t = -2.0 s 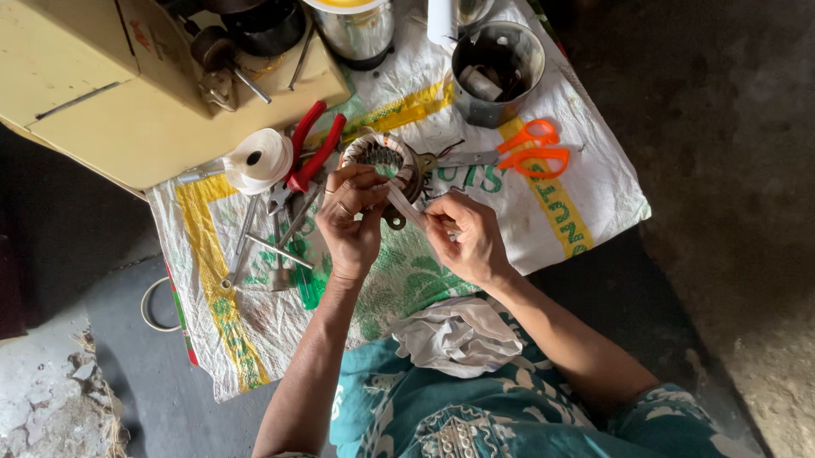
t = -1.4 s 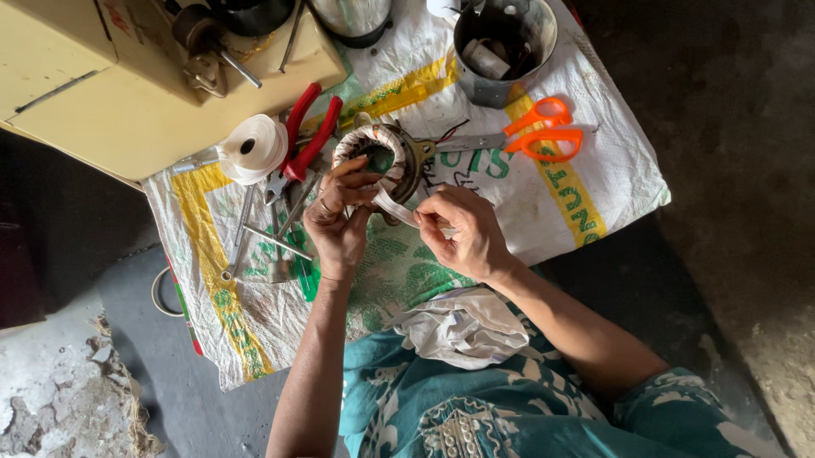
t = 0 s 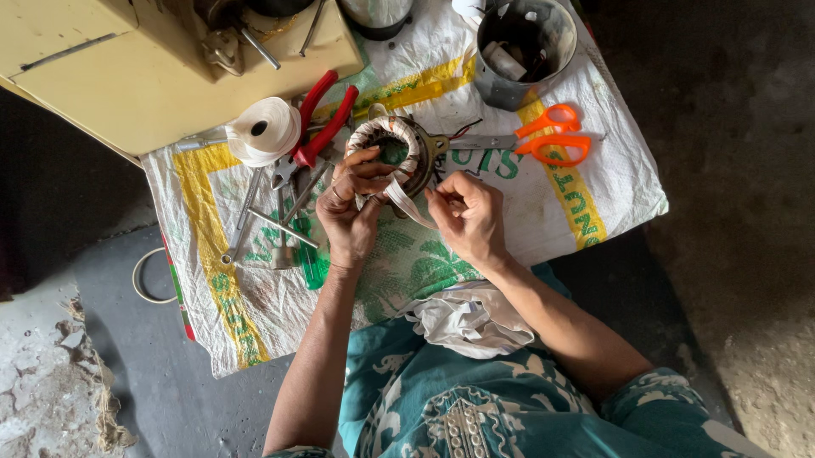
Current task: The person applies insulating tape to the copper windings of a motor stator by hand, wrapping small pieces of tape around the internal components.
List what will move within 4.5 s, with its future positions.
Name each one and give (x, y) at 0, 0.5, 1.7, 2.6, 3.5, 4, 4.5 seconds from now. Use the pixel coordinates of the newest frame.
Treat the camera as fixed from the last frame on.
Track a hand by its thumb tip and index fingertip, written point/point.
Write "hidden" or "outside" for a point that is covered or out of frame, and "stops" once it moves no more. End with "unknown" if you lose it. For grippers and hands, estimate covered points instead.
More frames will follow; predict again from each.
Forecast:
right hand: (428, 192)/(440, 207) (431, 205)/(448, 220) (422, 196)/(428, 203) (427, 190)/(436, 202) (436, 189)/(432, 194) (419, 186)/(416, 186) (451, 182)/(442, 178)

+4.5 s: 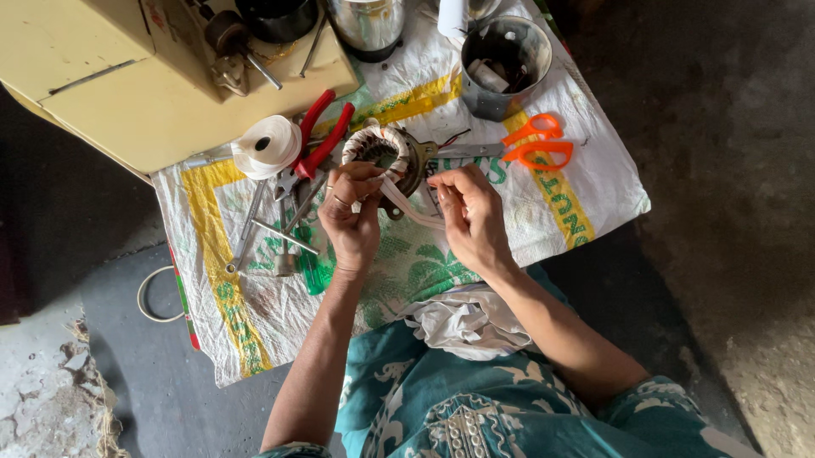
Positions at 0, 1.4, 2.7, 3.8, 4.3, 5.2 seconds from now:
ring-shaped motor stator: (381, 164) (385, 168) (389, 171) (390, 171) (393, 170) (401, 178)
strip of white insulating tape: (406, 207) (372, 229) (403, 232) (403, 230) (392, 200) (416, 207)
left hand: (380, 191)/(380, 183) (360, 182)/(355, 182) (382, 192)/(374, 195) (382, 192)/(376, 194) (385, 193)/(380, 193) (403, 211)/(404, 204)
right hand: (443, 189)/(434, 185) (313, 400)/(326, 398) (427, 192)/(452, 189) (421, 198)/(444, 193) (415, 195)/(441, 194) (434, 227)/(427, 209)

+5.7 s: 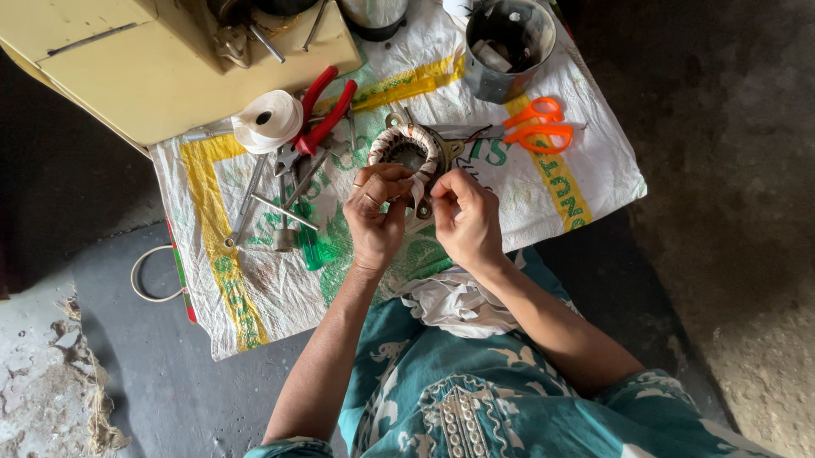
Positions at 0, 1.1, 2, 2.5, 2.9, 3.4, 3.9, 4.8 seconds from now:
strip of white insulating tape: (419, 191) (439, 186) (432, 221) (435, 218) (433, 215) (432, 215) (417, 151) (418, 179)
right hand: (438, 197)/(441, 194) (441, 195)/(453, 182) (416, 165)/(416, 159) (417, 145)/(407, 147) (410, 152)/(402, 153) (397, 156)/(410, 161) (418, 85)/(428, 102) (425, 209)/(426, 199)

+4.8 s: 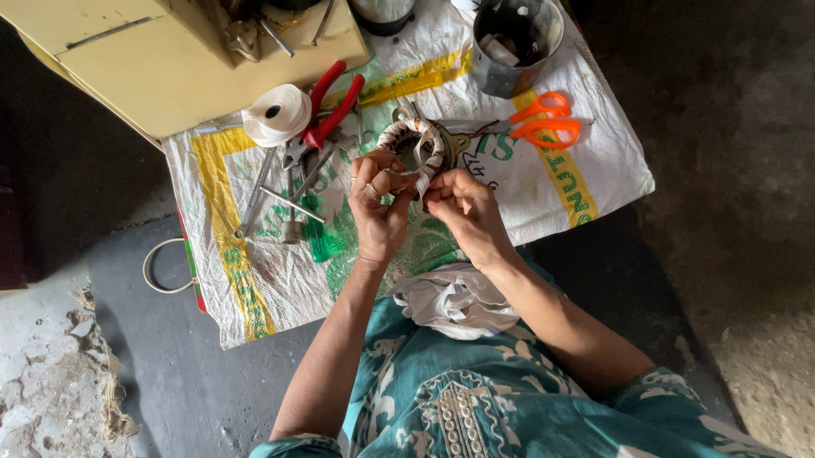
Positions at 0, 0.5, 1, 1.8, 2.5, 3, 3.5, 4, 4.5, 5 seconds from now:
strip of white insulating tape: (423, 172) (427, 187) (426, 196) (433, 178) (427, 202) (427, 199) (429, 208) (424, 186) (392, 132) (405, 122)
right hand: (429, 202)/(430, 192) (429, 214)/(441, 205) (438, 194)/(434, 189) (445, 185)/(457, 185) (436, 237)/(442, 225) (407, 150)/(429, 152) (423, 152)/(412, 155) (388, 123)/(404, 123) (359, 91)/(373, 86) (406, 88)/(408, 63)

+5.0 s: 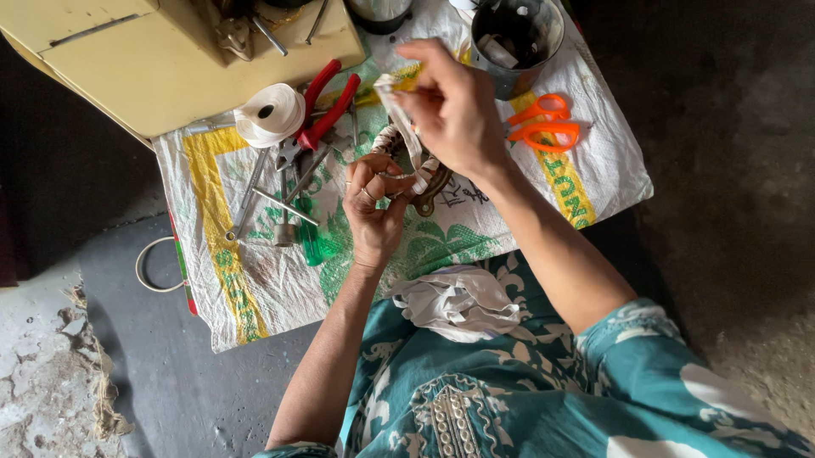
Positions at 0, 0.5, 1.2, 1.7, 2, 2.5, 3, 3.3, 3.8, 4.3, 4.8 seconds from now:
strip of white insulating tape: (402, 123) (421, 162) (424, 181) (425, 177) (427, 175) (429, 176) (429, 153) (427, 151) (429, 147) (429, 141) (388, 151)
left hand: (416, 192)/(411, 183) (416, 189)/(408, 181) (414, 187)/(408, 179) (418, 186)/(406, 176) (416, 185)/(407, 176) (416, 187)/(408, 180) (420, 188)/(409, 182) (411, 196)/(407, 179) (408, 198)/(397, 174) (424, 155)/(407, 147) (375, 133)/(370, 142)
right hand: (404, 89)/(405, 64) (430, 189)/(431, 181) (437, 204)/(451, 192) (434, 182)/(450, 198) (435, 176)/(445, 195) (452, 154)/(450, 186) (419, 180)/(436, 193) (423, 185)/(442, 197) (423, 186)/(437, 196) (427, 186)/(440, 192) (421, 192)/(429, 191)

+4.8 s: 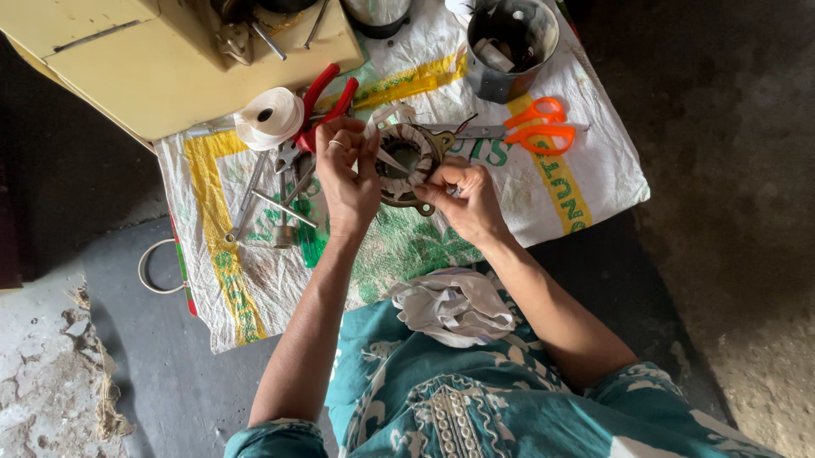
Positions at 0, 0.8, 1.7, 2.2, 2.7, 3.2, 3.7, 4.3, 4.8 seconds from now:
strip of white insulating tape: (386, 154) (376, 137) (400, 112) (408, 177) (385, 161) (341, 145) (304, 129) (316, 135) (385, 150)
left hand: (372, 136)/(368, 145) (394, 160)/(375, 152) (392, 171)/(400, 171) (390, 164)/(388, 156) (384, 153)/(347, 151) (257, 59)/(237, 71) (389, 163)/(398, 160) (384, 156)/(378, 151) (381, 125)/(353, 122)

